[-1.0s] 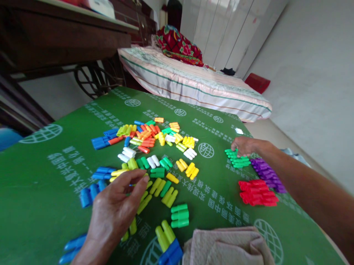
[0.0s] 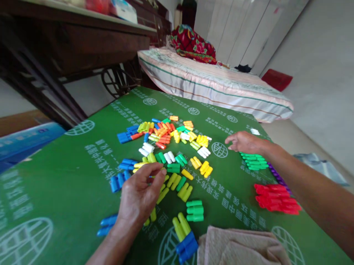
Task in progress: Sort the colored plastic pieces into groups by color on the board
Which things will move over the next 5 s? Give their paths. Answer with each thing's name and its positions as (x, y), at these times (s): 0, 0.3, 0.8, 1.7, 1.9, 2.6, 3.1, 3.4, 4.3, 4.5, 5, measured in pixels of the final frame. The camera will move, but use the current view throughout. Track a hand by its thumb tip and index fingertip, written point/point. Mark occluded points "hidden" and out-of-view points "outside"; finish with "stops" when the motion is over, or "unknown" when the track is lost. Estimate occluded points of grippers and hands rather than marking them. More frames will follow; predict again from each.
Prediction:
green plastic piece: (174, 168) (174, 168) (205, 159) (243, 148) (243, 149) (243, 149) (244, 149) (245, 151) hidden hidden hidden
left hand: (167, 171)/(164, 168) (157, 168)/(157, 166) (155, 166)/(154, 163) (161, 166)/(159, 165) (163, 166)/(159, 165) (164, 167)/(160, 165) (163, 168)/(160, 165) (163, 166)/(160, 165) (147, 164)/(146, 162) (141, 163)/(140, 161) (141, 161)/(141, 159)
right hand: (229, 149)/(225, 147) (196, 162)/(191, 160) unknown

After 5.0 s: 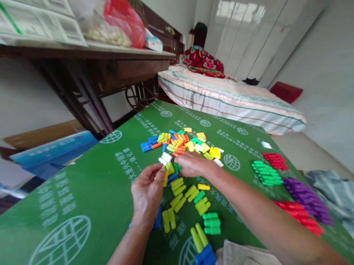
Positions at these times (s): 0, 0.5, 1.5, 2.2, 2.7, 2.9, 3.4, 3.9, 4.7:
green plastic piece: (177, 168) (184, 174) (191, 181) (262, 158) (262, 161) (262, 161) (261, 161) hidden hidden
left hand: (167, 168)/(165, 166) (168, 167)/(165, 165) (169, 170)/(168, 168) (172, 168)/(168, 165) stops
right hand: (183, 172)/(179, 168) (189, 178)/(189, 177) (199, 181)/(193, 180) (268, 162)/(261, 156) (267, 166)/(261, 161) (267, 166)/(260, 161) (267, 166)/(259, 160) (252, 165)/(247, 159) (196, 173)/(199, 170)

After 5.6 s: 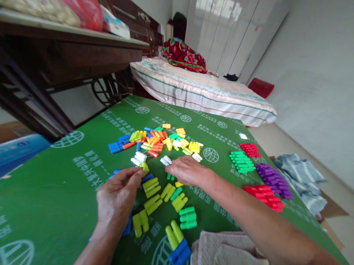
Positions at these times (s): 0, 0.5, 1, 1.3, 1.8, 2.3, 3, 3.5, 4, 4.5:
green plastic piece: (171, 177) (181, 169) (243, 159) (243, 158) (244, 159) hidden hidden hidden hidden hidden
green plastic piece: (175, 136) (175, 136) (175, 136) (175, 136) (175, 136) (175, 136) (175, 136) (175, 136) (174, 148) (171, 153)
left hand: (144, 172)/(142, 170) (144, 172)/(141, 170) (145, 171)/(143, 168) (145, 171)/(143, 169) (145, 171)/(143, 169) (145, 172)/(143, 170) (141, 174)/(143, 173) (143, 175)/(144, 176) (144, 175)/(146, 175) (148, 176)/(149, 175)
right hand: (179, 173)/(174, 176) (186, 174)/(185, 168) (246, 163)/(242, 157) (246, 163)/(242, 157) (247, 162)/(244, 159) (228, 161)/(227, 158) (179, 172)/(179, 169) (179, 146)/(180, 141) (177, 152)/(180, 153) (176, 152)/(180, 156)

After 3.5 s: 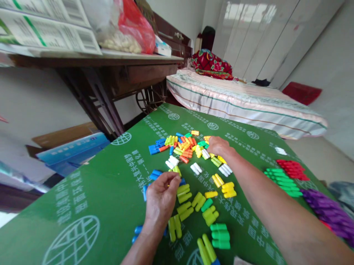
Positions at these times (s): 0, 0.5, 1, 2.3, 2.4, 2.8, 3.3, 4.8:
green plastic piece: (204, 144) (205, 153) (208, 159) (226, 200) (227, 201) (302, 182) (270, 187) (301, 177)
left hand: (180, 176)/(180, 177) (182, 177)/(181, 177) (186, 178)/(184, 177) (216, 219)/(212, 192) (216, 220)/(213, 194) (213, 211)/(210, 191) (211, 207)/(209, 189) (207, 207)/(205, 191)
right hand: (208, 151)/(209, 146) (206, 157)/(209, 158) (210, 158)/(212, 163) (217, 215)/(219, 214) (225, 215)/(225, 215) (297, 187)/(297, 184) (265, 195)/(268, 193) (304, 182)/(298, 178)

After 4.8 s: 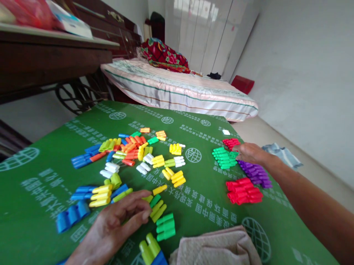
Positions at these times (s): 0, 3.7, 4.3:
left hand: (146, 215)/(149, 197) (131, 202)/(132, 194) (106, 194)/(108, 191)
right hand: (238, 158)/(235, 155) outside (162, 206)/(161, 206)

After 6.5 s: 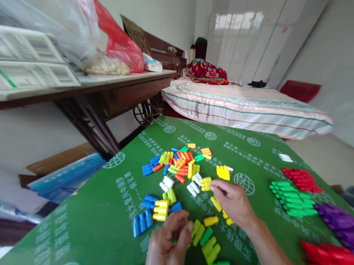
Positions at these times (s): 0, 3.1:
right hand: (214, 187)/(209, 191) (302, 185)/(292, 180)

